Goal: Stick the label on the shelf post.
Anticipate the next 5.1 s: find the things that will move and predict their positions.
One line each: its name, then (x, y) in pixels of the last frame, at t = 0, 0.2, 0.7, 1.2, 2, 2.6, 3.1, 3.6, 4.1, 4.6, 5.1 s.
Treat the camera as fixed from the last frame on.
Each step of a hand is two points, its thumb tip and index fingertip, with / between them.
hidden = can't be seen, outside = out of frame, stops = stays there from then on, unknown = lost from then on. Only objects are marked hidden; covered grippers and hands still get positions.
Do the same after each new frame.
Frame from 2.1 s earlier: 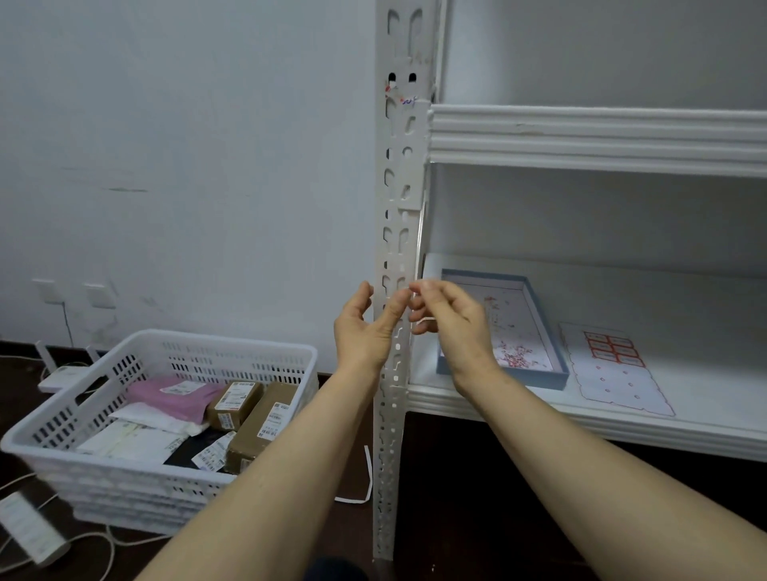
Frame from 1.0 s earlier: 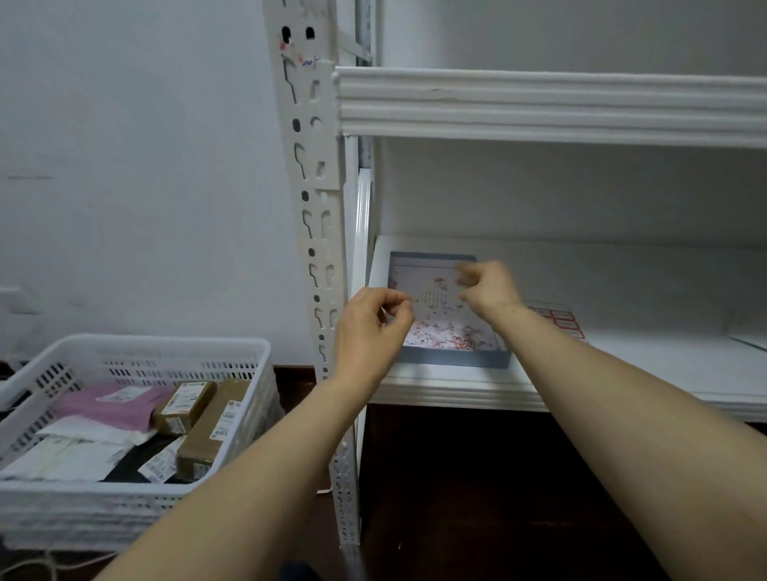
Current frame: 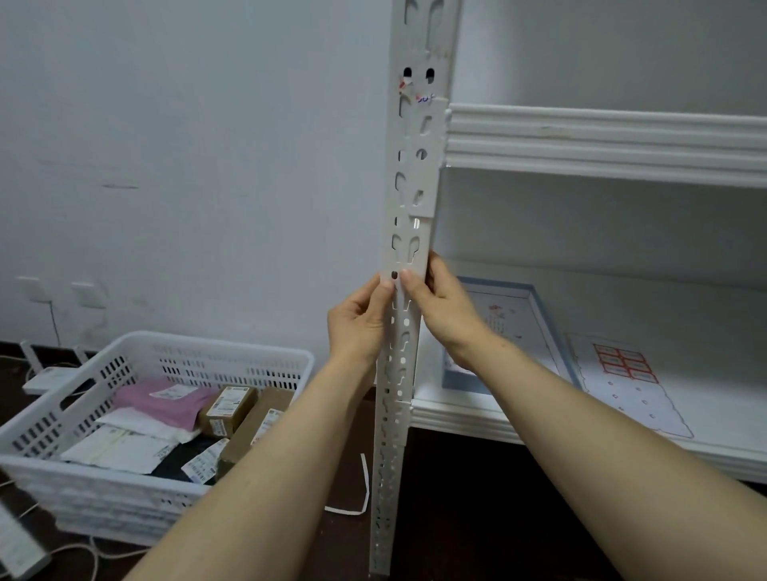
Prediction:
left hand: (393, 280)/(392, 274) (392, 279)/(397, 274) (394, 278)/(399, 274) (394, 276)/(402, 273) (404, 281)/(403, 267) (397, 279)/(399, 268) (402, 274)/(407, 265) (398, 275)/(405, 264) (402, 272)/(405, 263) (394, 273)/(406, 271) (392, 272)/(399, 275)
right hand: (400, 269)/(400, 249) (398, 269)/(400, 249) (398, 270)/(401, 249) (399, 269)/(402, 249) (409, 277)/(397, 254) (413, 280)/(397, 255) (411, 285)/(396, 257) (407, 286)/(395, 257) stops

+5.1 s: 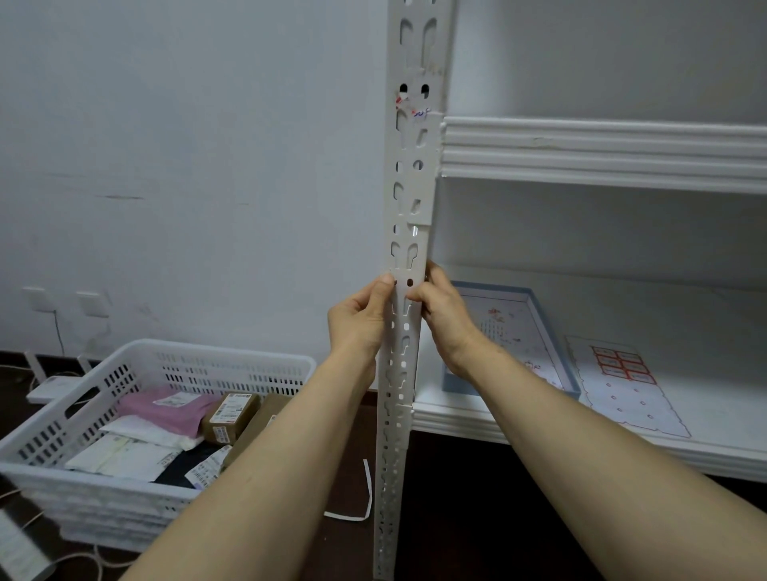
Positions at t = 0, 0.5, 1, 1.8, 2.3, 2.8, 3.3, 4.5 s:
left hand: (392, 278)/(398, 281) (394, 275)/(405, 286) (398, 286)/(372, 282) (487, 343)/(477, 312) (505, 323)/(498, 302) (434, 304)/(441, 340) (395, 290)/(390, 278) (396, 283)/(398, 277)
right hand: (402, 295)/(395, 261) (401, 293)/(396, 260) (431, 297)/(431, 278) (515, 320)/(510, 338) (541, 340)/(525, 323) (486, 286)/(468, 289) (420, 256)/(406, 259) (422, 258)/(409, 260)

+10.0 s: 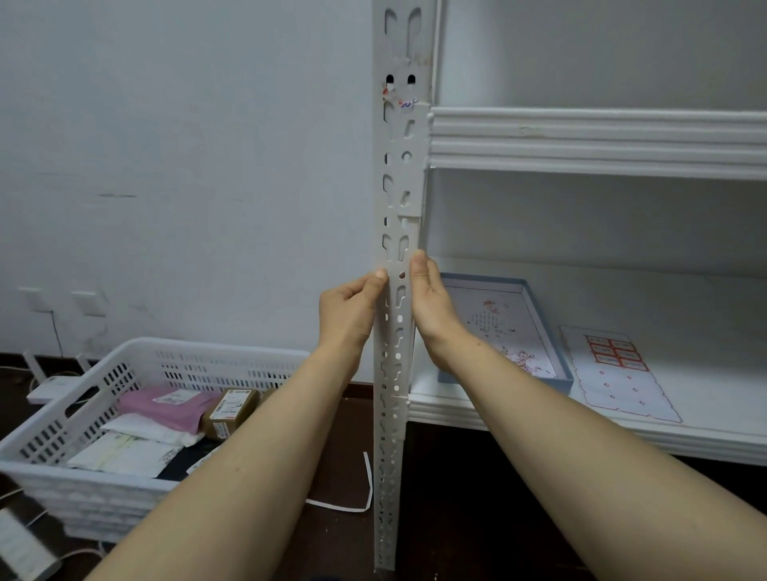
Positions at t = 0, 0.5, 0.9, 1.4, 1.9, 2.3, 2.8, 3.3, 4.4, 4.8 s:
left hand: (384, 271)/(388, 273) (392, 285)/(388, 273) (395, 281)/(387, 270) (398, 275)/(391, 269) (392, 273)/(386, 273) (387, 275)/(386, 275) (389, 275)/(386, 273) (395, 277)/(392, 273) (398, 287)/(391, 270) (395, 265)/(393, 272)

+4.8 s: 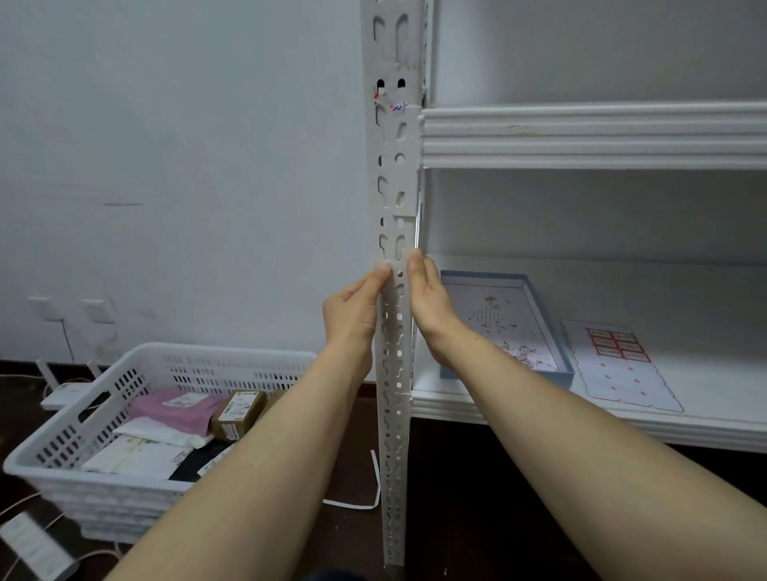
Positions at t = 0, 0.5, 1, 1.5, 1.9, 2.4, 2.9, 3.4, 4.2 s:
left hand: (393, 264)/(392, 271) (391, 267)/(394, 276) (388, 271)/(395, 279) (382, 269)/(394, 277) (384, 279)/(384, 271) (377, 280)/(380, 274) (387, 296)/(368, 283) (482, 344)/(468, 356) (524, 313)/(485, 305)
right hand: (415, 251)/(410, 247) (416, 251)/(407, 247) (414, 249)/(404, 249) (414, 249)/(404, 247) (414, 250)/(402, 249) (414, 250)/(403, 248) (415, 262)/(404, 262) (479, 349)/(480, 343) (512, 313)/(525, 320)

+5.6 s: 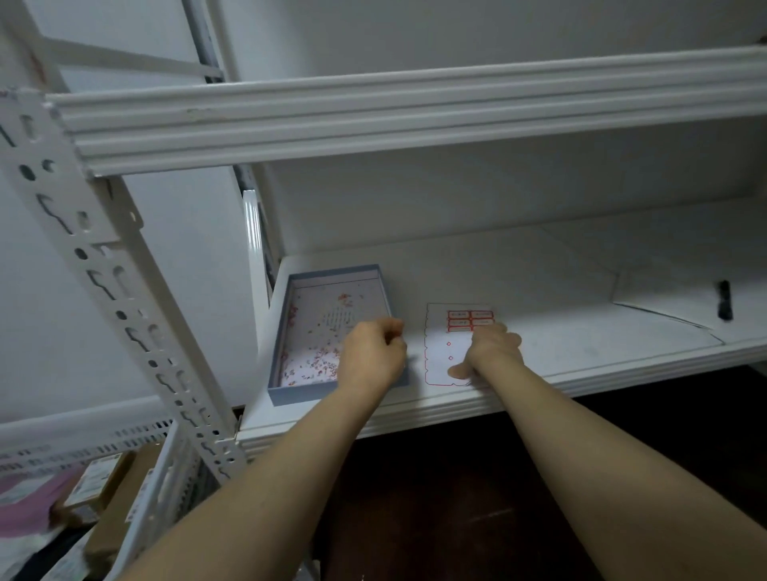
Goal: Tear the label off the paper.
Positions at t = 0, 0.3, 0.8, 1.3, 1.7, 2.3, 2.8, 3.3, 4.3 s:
white label sheet with red borders: (467, 343) (468, 318) (381, 362) (351, 369) (347, 377) (342, 380) (346, 376) (346, 381) (450, 353)
small red-bordered sticker label: (459, 328) (433, 325) (375, 319) (355, 335) (351, 335) (351, 335) (355, 333) (357, 330) (497, 313)
left hand: (393, 340)/(401, 322) (384, 339)/(383, 324) (356, 347)/(347, 333) (318, 373)/(320, 362) (323, 371)/(321, 363) (328, 367)/(326, 359) (334, 359)/(329, 356) (349, 360)/(340, 363) (421, 344)/(436, 339)
right hand: (445, 373)/(498, 338) (467, 327)/(484, 308) (410, 383)/(406, 352) (366, 347)/(365, 340) (339, 360)/(336, 337) (333, 355)/(330, 338) (336, 348)/(335, 332) (343, 344)/(334, 340) (525, 319)/(516, 321)

